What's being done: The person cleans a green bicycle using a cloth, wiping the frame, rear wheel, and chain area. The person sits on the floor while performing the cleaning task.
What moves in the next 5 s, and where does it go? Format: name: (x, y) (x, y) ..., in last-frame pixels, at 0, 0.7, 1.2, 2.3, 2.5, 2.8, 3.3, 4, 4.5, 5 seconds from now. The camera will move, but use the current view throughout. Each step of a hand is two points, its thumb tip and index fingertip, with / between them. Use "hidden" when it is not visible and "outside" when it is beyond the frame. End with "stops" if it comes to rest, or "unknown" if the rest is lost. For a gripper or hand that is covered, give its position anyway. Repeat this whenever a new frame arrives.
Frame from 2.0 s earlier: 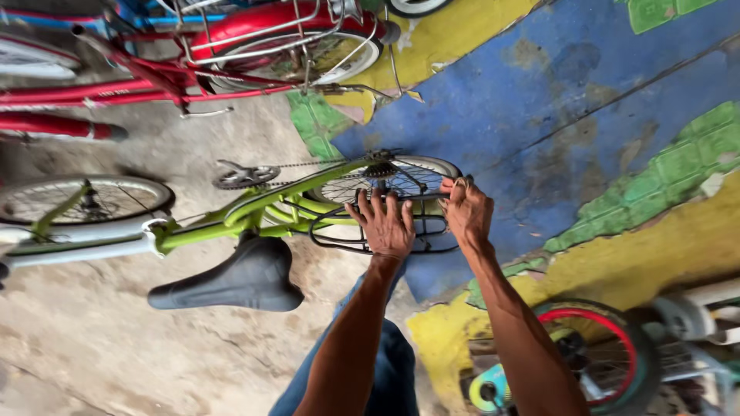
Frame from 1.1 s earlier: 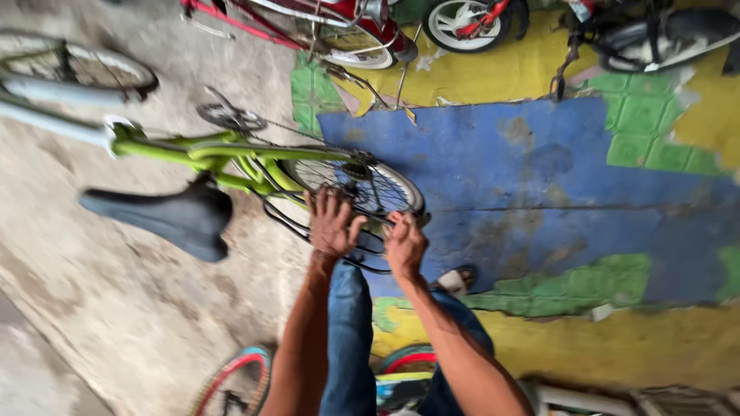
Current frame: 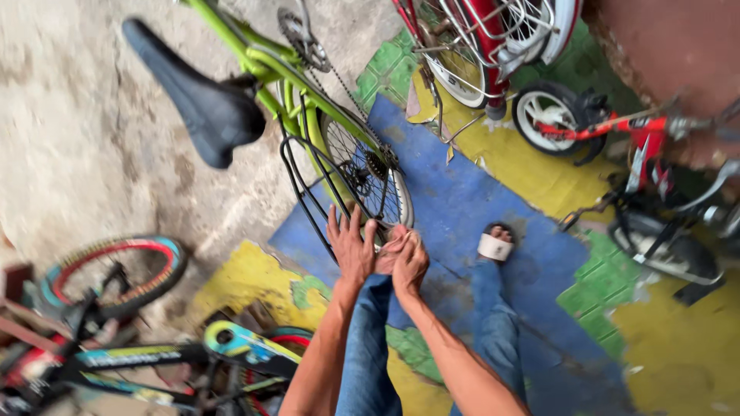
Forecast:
brown cleaning cloth: (399, 237) (381, 211) (379, 197) (367, 177) (358, 186) (334, 192) (345, 207) (335, 160) (279, 122) (282, 133)
green bicycle with black rear rack: (289, 98) (289, 98) (289, 98) (342, 193) (332, 200) (309, 203) (310, 220) (301, 181) (294, 184) (294, 182)
left hand: (373, 221)/(358, 204) (374, 217)/(358, 209) (383, 226)/(357, 213) (328, 243)/(334, 259) (305, 252)/(315, 269) (267, 265)/(281, 282) (298, 280)/(307, 300) (306, 232)/(267, 220) (309, 233)/(277, 217) (310, 232)/(277, 217)
right hand: (412, 233)/(405, 228) (382, 216)/(369, 201) (383, 199)/(372, 192) (361, 180)/(359, 179) (351, 187)/(349, 184) (327, 195)/(328, 191) (345, 211)/(336, 206) (330, 149)/(326, 148) (283, 140)/(275, 119) (278, 135)/(266, 126)

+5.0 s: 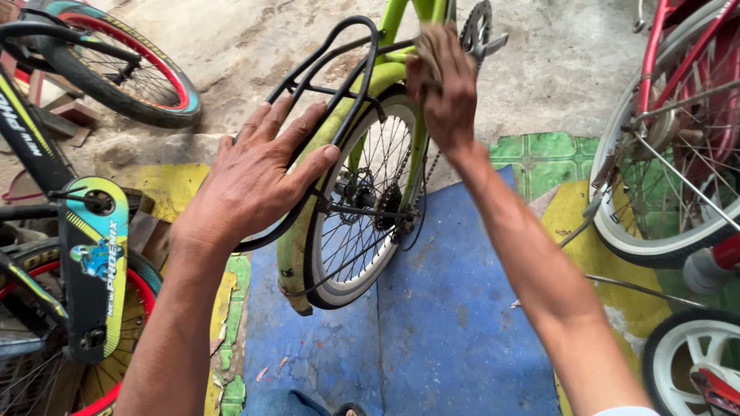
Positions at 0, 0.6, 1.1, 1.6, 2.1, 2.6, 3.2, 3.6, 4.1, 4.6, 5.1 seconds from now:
brown cleaning cloth: (428, 60) (409, 60) (425, 116) (384, 100) (397, 102) (398, 185) (387, 215) (360, 209) (379, 209) (432, 68) (410, 146)
green bicycle with black rear rack: (376, 121) (367, 110) (382, 96) (378, 79) (365, 107) (373, 129) (370, 131) (377, 116) (384, 114) (378, 112) (375, 119)
left hand: (333, 156)/(320, 100) (343, 157)/(328, 99) (347, 148)/(319, 101) (349, 148)/(323, 99) (352, 140)/(324, 95) (353, 136)/(323, 99) (349, 139)/(319, 99) (345, 138)/(320, 99) stops
right hand: (421, 58)/(424, 30) (400, 48)/(396, 23) (429, 103)/(418, 105) (392, 98)/(379, 117) (405, 101)/(383, 81) (400, 193)/(379, 182) (386, 217)/(382, 198) (347, 222)/(351, 196) (371, 213)/(372, 194) (430, 79)/(435, 38) (409, 162)/(404, 157)

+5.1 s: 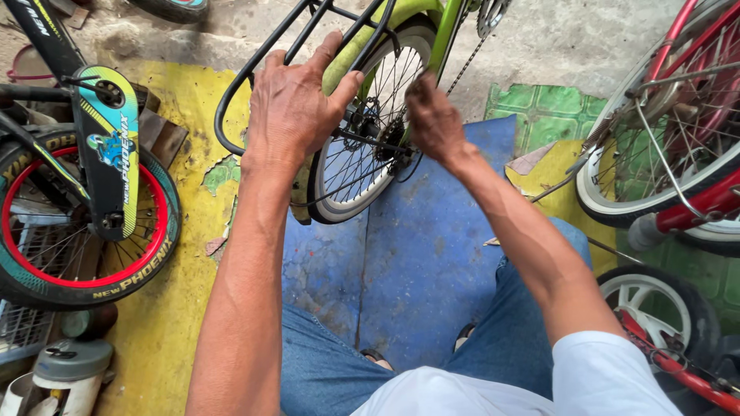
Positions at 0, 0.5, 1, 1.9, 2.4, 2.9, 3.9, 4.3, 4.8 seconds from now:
brown cleaning cloth: (419, 90) (456, 39) (424, 95) (433, 86) (442, 35) (417, 82) (376, 161) (320, 200) (374, 167)
green bicycle with black rear rack: (387, 64) (386, 58) (394, 58) (395, 60) (390, 50) (385, 48) (382, 73) stops
right hand: (415, 106)/(410, 101) (468, 33)/(453, 27) (430, 100)/(418, 89) (439, 73)/(430, 92) (431, 48)/(429, 35) outside (384, 173)/(369, 161) (326, 214)/(314, 190) (365, 179)/(370, 161)

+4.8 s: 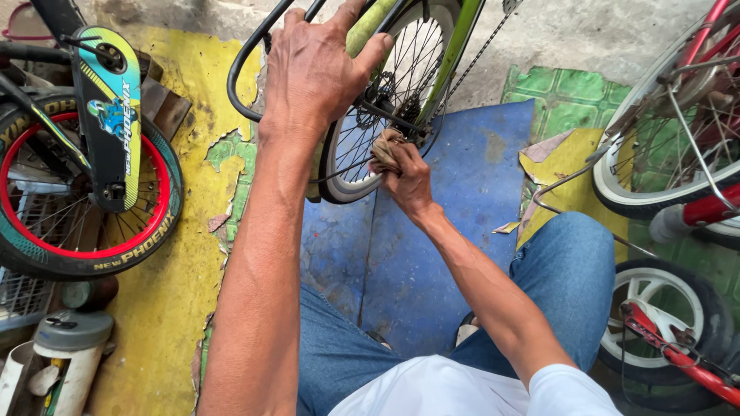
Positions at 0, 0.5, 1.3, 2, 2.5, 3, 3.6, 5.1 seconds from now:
brown cleaning cloth: (387, 150) (418, 157) (426, 136) (415, 151) (425, 144) (422, 161) (422, 161) (472, 44)
right hand: (377, 162)/(384, 143) (437, 149)/(422, 150) (426, 143)/(419, 132) (410, 170)/(401, 158) (434, 148)/(418, 135) (431, 140)/(421, 138) (429, 151)/(417, 150) (472, 48)/(468, 27)

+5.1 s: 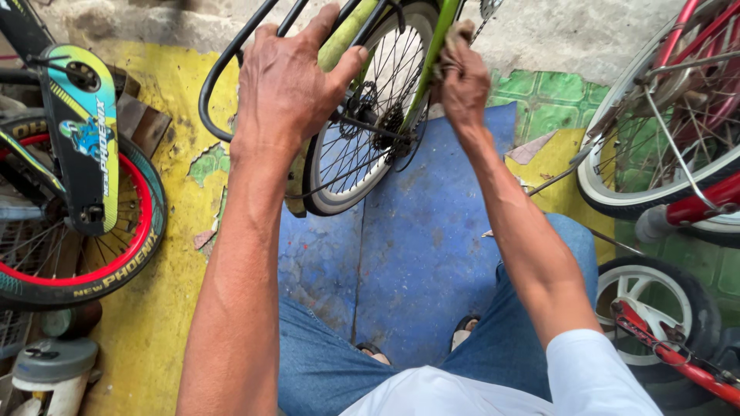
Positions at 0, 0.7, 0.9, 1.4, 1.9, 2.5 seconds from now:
brown cleaning cloth: (453, 49) outside (461, 25) (467, 17) (443, 82) (450, 53)
green bicycle with black rear rack: (384, 60) (391, 36) (390, 34) (387, 43) (385, 47) (376, 50)
left hand: (358, 54)/(335, 1) (357, 56)/(331, 3) (359, 57)/(333, 3) (360, 55)/(333, 3) (366, 54)/(343, 8) (385, 55)/outside
right hand: (453, 52)/(448, 32) outside (462, 7)/(447, 10) (464, 29)/(454, 2) (450, 81)/(433, 74) (444, 80)/(438, 59)

